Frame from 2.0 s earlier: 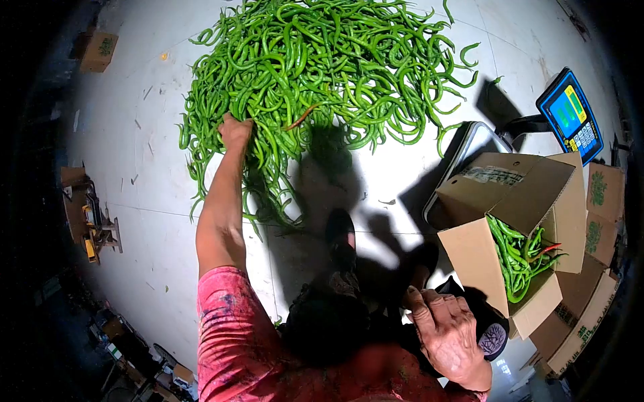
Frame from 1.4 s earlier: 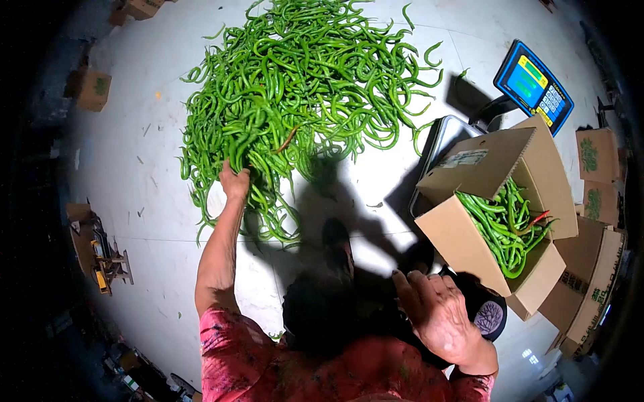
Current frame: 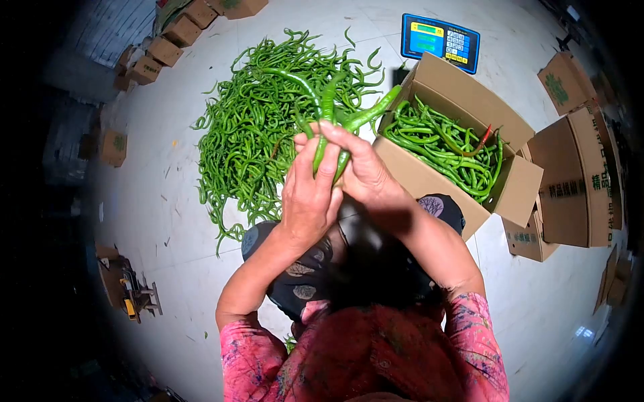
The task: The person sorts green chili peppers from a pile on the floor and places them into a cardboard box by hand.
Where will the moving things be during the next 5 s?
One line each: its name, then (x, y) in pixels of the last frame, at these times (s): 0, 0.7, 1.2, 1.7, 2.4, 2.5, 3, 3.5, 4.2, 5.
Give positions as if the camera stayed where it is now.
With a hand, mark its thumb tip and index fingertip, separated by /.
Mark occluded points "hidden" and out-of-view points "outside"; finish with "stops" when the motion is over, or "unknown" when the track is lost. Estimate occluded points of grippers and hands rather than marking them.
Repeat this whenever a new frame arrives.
bunch of green chili peppers: (330, 113) (362, 136) (374, 172) (392, 178) (393, 180) (390, 187) (382, 195) (436, 152) (501, 155) (501, 152)
long green chili pepper: (294, 79) (335, 85) (340, 126) (376, 138) (372, 107) (375, 87) (453, 71) hidden hidden hidden
curved green chili pepper: hidden hidden hidden hidden hidden hidden hidden (416, 174) (371, 115) hidden
left hand: (337, 182)/(336, 140) (332, 185)/(326, 163) (310, 140)/(310, 133) (354, 153)/(355, 141) (349, 126)/(349, 112) (332, 114)/(331, 101) (402, 68)/(401, 52) (386, 144)/(386, 136) (373, 124)/(376, 114) (427, 118)/(426, 112)
right hand: (329, 128)/(311, 128) (355, 127)/(341, 123) (353, 154)/(353, 150) (373, 163)/(371, 153) (368, 187)/(368, 172) (365, 191)/(364, 177) (362, 205)/(359, 195) (423, 152)/(423, 143) (508, 132)/(498, 129) (492, 140)/(483, 130)

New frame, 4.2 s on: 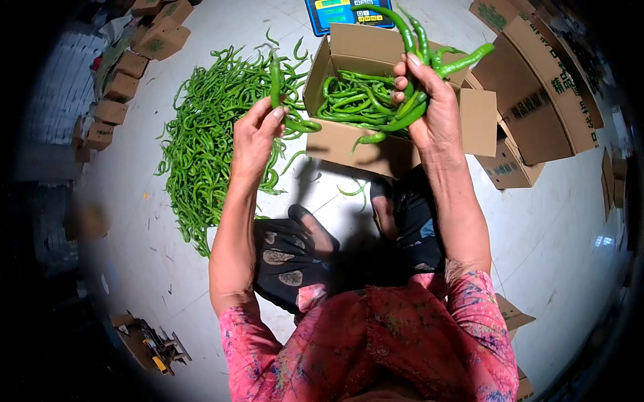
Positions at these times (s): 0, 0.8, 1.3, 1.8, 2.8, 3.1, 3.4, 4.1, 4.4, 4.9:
bunch of green chili peppers: (419, 85) (418, 83) (397, 84) (442, 71) (444, 70) (446, 76) (441, 78) (435, 79) stops
dark green chili pepper: hidden (396, 45) (316, 76) (298, 78) (345, 126) (397, 151) (400, 156) (386, 147) stops
left hand: (282, 110)/(285, 100) (332, 83)/(333, 78) (325, 86)/(333, 79) (301, 90)/(314, 75) (336, 129)/(363, 120) (381, 165)/(404, 164) (388, 167)/(411, 166) (381, 161)/(391, 149) (379, 155)/(387, 145) (380, 163)/(390, 154)
right hand: (416, 59)/(405, 61) (400, 74)/(391, 69) (372, 83)/(371, 76) (420, 64)/(415, 58) (415, 68)/(410, 49) (412, 89)/(405, 50) (407, 94)/(396, 66) (409, 81)/(402, 77) (414, 74)/(401, 70) (417, 76)/(393, 64)

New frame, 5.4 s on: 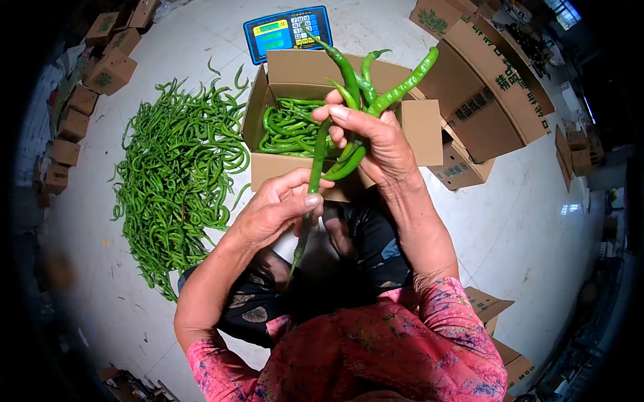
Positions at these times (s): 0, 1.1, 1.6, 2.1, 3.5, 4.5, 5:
bunch of green chili peppers: (364, 106) (350, 108) (306, 142) (259, 173) (363, 97) (365, 112) (332, 123)
dark green chili pepper: (314, 183) (213, 133) hidden hidden hidden hidden hidden
light green chili pepper: hidden hidden hidden hidden (236, 159) (302, 110) hidden
dark green chili pepper: hidden hidden hidden hidden (351, 71) (352, 76) (308, 98)
left hand: (318, 198)/(330, 185) (217, 137)/(218, 135) (161, 269)/(157, 269) (165, 235)/(168, 223) (198, 154)/(210, 140) (281, 109)/(282, 101) (316, 154)/(309, 142)
right hand: (337, 111)/(329, 96) (325, 110)/(324, 118) (293, 136)/(280, 126) (249, 179)/(239, 165) (330, 96)/(333, 87) (353, 95)/(339, 89) (314, 121)/(298, 111)

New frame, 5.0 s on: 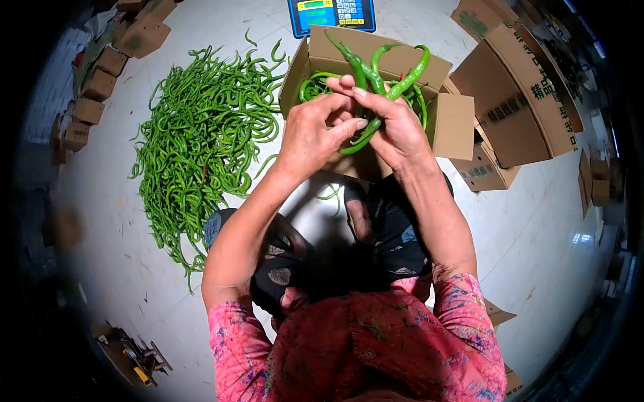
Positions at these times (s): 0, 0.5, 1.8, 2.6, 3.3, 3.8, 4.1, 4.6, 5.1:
bunch of green chili peppers: (376, 95) (411, 87) (391, 91) (437, 86) (369, 104) hidden hidden hidden hidden
dark green chili pepper: (356, 68) (300, 66) hidden hidden hidden hidden hidden hidden hidden
curved green chili pepper: hidden (406, 65) (376, 75) (294, 100) hidden hidden hidden hidden hidden
curved green chili pepper: hidden hidden (384, 58) (440, 54) (341, 100) (314, 72) (388, 60) hidden hidden
long green chili pepper: hidden hidden hidden hidden hidden (268, 142) (282, 114) (350, 67) (343, 91)
left hand: (356, 124)/(350, 112) (304, 95)/(299, 90) (323, 97)/(317, 83) (275, 83)/(282, 75) (321, 102)/(337, 77) (291, 86)/(284, 83) (358, 83)/(351, 77) (315, 78)/(313, 59) (304, 91)/(331, 71)
right hand: (359, 91)/(344, 80) (392, 73)/(380, 64) (366, 84)/(358, 80) (435, 64)/(423, 54) (344, 108)/(338, 121) (330, 156)/(317, 134) (329, 149)/(324, 122) (384, 110)/(382, 90) (370, 110)/(370, 83)

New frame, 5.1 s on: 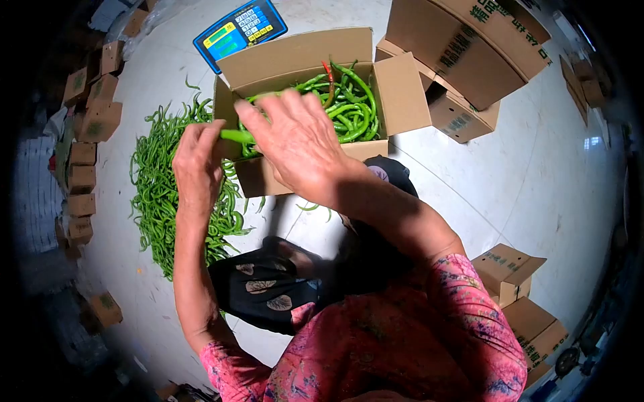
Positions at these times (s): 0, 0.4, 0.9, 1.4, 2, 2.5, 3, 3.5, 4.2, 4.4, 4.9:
long green chili pepper: (238, 136) (323, 80) hidden hidden hidden hidden hidden hidden hidden hidden hidden
left hand: (212, 148)/(222, 120) (290, 92)/(295, 80) (330, 72)/(338, 61) (337, 101)/(333, 93) (330, 82)/(329, 66) (343, 75)/(343, 78) (319, 71)/(319, 71) (245, 114)/(250, 107) (289, 262)/(287, 260) (307, 213)/(305, 207) (306, 200)/(303, 194)
right hand: (265, 144)/(250, 119) (236, 223)/(226, 210) (249, 222)/(232, 203) (251, 223)/(238, 205) (253, 225)/(240, 208) (254, 229)/(235, 210) (252, 230)/(239, 213) (247, 180)/(233, 167) (219, 192)/(218, 180) (227, 184)/(224, 171) (238, 190)/(237, 171)

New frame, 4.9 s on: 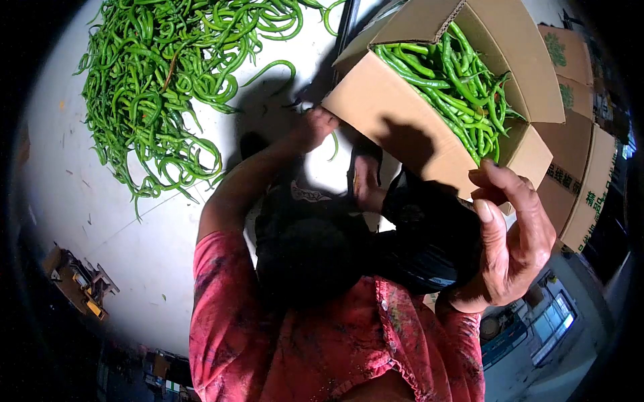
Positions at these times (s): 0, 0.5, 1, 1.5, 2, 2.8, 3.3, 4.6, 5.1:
bunch of green chili peppers: hidden (337, 151) (286, 72) (189, 156) (188, 156) (95, 140) (582, 209) (591, 265) (588, 270)
slender green chili pepper: hidden hidden hidden hidden hidden hidden hidden (547, 24) (538, 105)
left hand: (331, 126)/(334, 118) (326, 144)/(324, 141) (272, 76)/(270, 71) (193, 165)/(190, 162) (199, 163)/(191, 164) (132, 163)/(111, 111) (532, 256)/(590, 220) (549, 43)/(530, 20) (518, 152)/(534, 133)
right hand: (472, 200)/(490, 166) (426, 215)/(448, 175) (392, 217)/(408, 169) (382, 232)/(386, 183) (370, 228)/(367, 181) (308, 335)/(296, 235) (601, 181)/(590, 157) (610, 266)/(614, 244) (604, 274)/(611, 254)

